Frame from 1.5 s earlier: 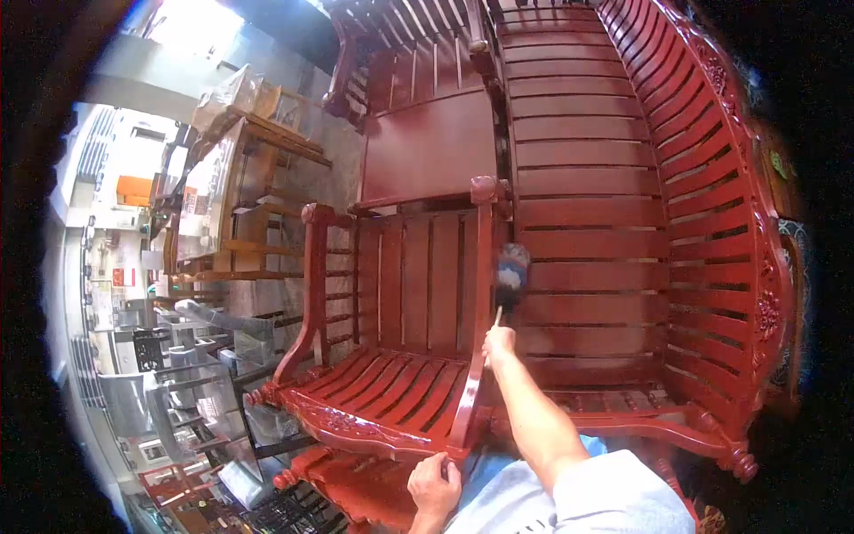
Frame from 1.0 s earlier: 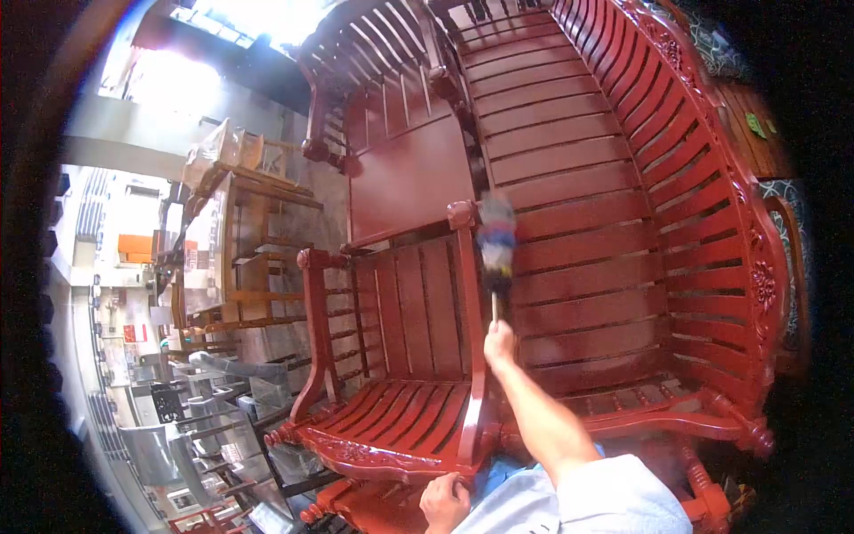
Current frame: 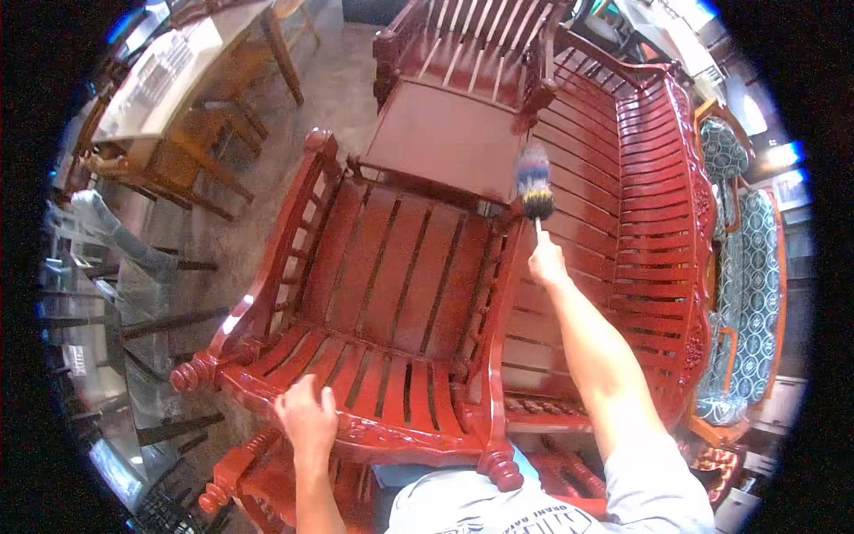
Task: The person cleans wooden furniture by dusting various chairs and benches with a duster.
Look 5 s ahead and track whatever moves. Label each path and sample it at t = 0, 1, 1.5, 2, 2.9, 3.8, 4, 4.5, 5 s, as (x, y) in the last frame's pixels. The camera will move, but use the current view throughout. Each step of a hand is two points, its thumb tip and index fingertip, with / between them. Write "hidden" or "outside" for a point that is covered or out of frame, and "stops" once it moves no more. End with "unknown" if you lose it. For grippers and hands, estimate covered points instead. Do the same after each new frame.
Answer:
multicolored duster with a stick handle: (536, 192) (462, 321) (413, 421) (317, 474) (293, 385) (371, 395) (411, 414) (306, 373) (199, 377)
left hand: (328, 393)/(311, 377) (288, 384)/(280, 377) (264, 397)/(257, 388) (258, 475)/(252, 468) (180, 351)/(176, 346) (179, 352)/(179, 351) (178, 351)/(177, 350) (167, 353)/(168, 348) (175, 427)/(173, 420)
right hand: (539, 251)/(538, 246) (496, 368)/(495, 364) (477, 483)/(466, 471) (426, 496)/(409, 483) (353, 444)/(347, 428) (410, 441)/(414, 439) (443, 470)/(446, 464) (369, 468)/(367, 450) (280, 407)/(266, 393)

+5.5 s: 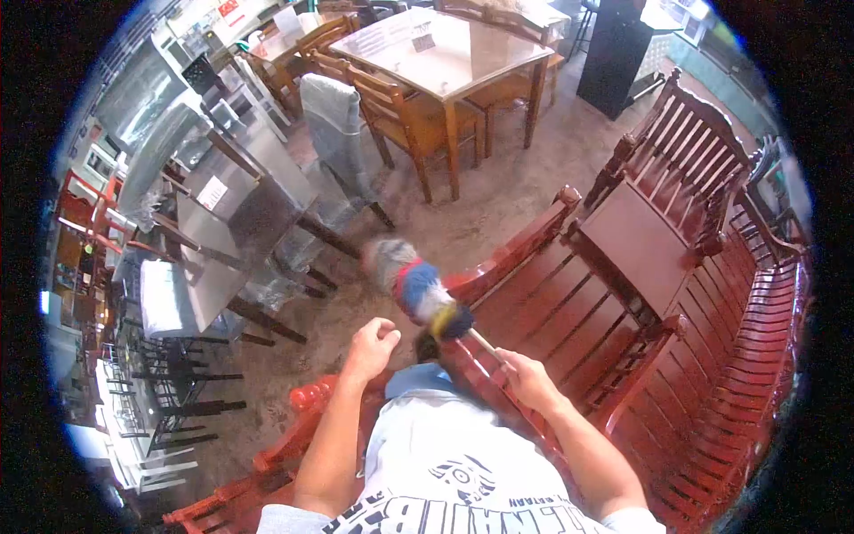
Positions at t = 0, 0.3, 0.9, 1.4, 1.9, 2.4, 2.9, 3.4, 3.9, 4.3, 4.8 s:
multicolored duster with a stick handle: (434, 304) (478, 264) (393, 245) (436, 236) (418, 248) (439, 195) (488, 247) (535, 222) (538, 215) (510, 234) (450, 272)
left hand: (395, 333)/(390, 327) (367, 284)/(363, 280) (342, 254)/(343, 256) (330, 265)/(332, 272) (401, 245)/(401, 257) (427, 234)/(430, 235) (463, 268)/(467, 268) (508, 244)/(511, 240) (503, 235)/(507, 235) (478, 253)/(483, 252) (423, 289)/(428, 290)
right hand: (513, 362)/(506, 347) (513, 348)/(511, 334) (441, 234)/(438, 239) (456, 241)/(460, 245) (463, 252)/(464, 256) (471, 239)/(490, 243) (510, 233)/(517, 249) stops

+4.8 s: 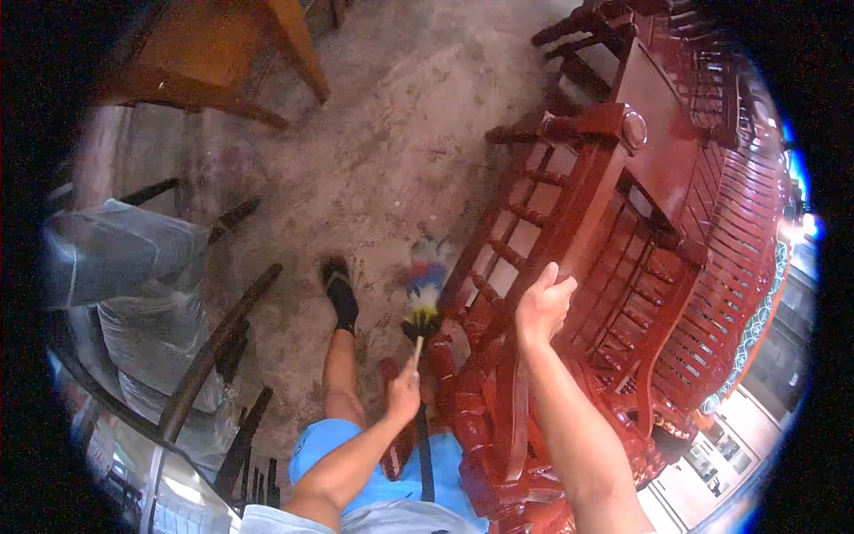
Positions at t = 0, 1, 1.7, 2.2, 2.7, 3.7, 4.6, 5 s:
multicolored duster with a stick handle: (424, 302) (411, 339) (372, 334) (423, 331) (459, 224) (593, 409) (631, 110) (675, 100)
left hand: (417, 374)/(416, 359) (383, 404)/(385, 396) (332, 400)/(332, 387) (382, 410)/(378, 413) (442, 491)/(447, 448) (571, 83)/(542, 82) (654, 127)/(645, 120) (652, 128)/(640, 120)
right hand: (554, 264)/(564, 280) (554, 266)/(563, 283) (554, 265)/(567, 282) (560, 268)/(566, 282) (494, 492)/(460, 470) (585, 452)/(568, 449) (638, 177)/(631, 177) (670, 144)/(661, 145)

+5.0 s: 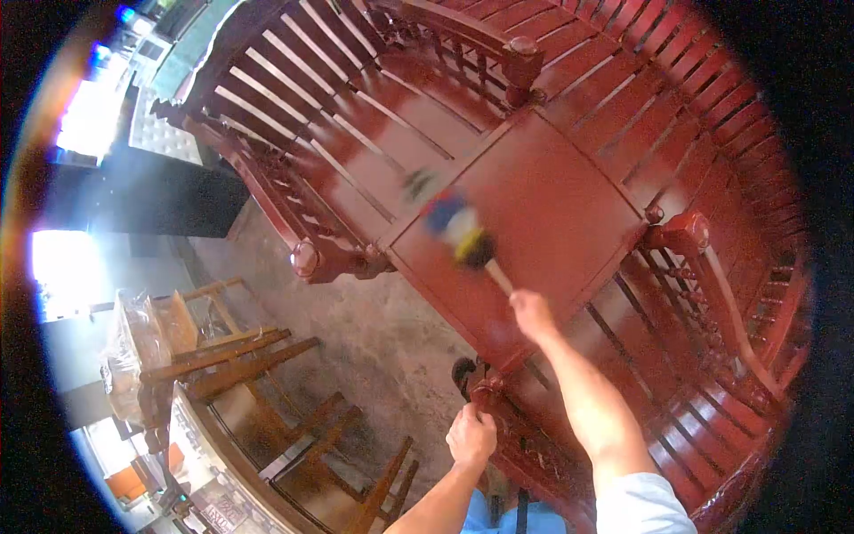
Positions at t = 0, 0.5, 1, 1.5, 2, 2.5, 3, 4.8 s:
multicolored duster with a stick handle: (463, 234) (485, 327) (628, 429) outside (251, 518) (183, 459) (108, 321) hidden
left hand: (483, 413)/(474, 408) (484, 415)/(476, 416) (518, 445)/(511, 436) outside outside/(284, 533) (200, 482)/(193, 461) (113, 339)/(116, 325) unknown
right hand: (521, 292)/(521, 297) (559, 371)/(556, 376) (612, 503)/(612, 496) outside unknown

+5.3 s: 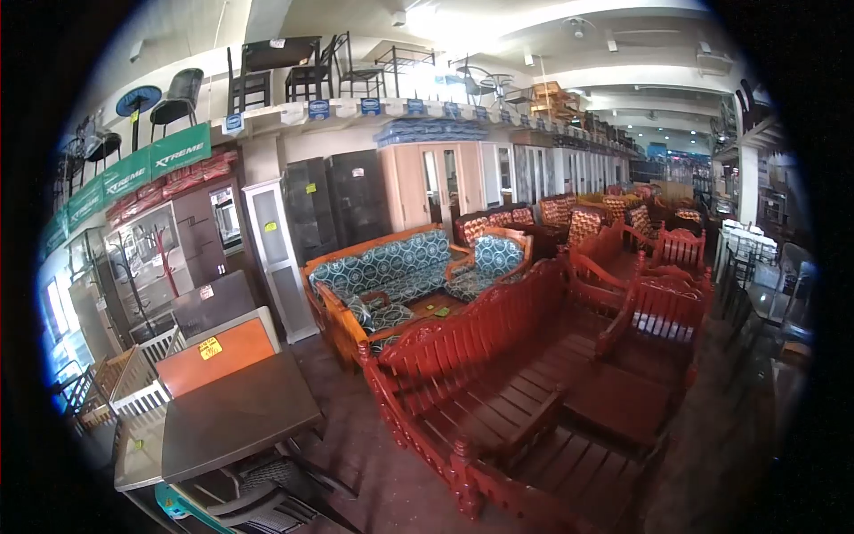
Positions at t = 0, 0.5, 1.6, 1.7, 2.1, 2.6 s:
multicolored duster with a stick handle: hidden (297, 520) (282, 480) (285, 485) (270, 465) (320, 388)

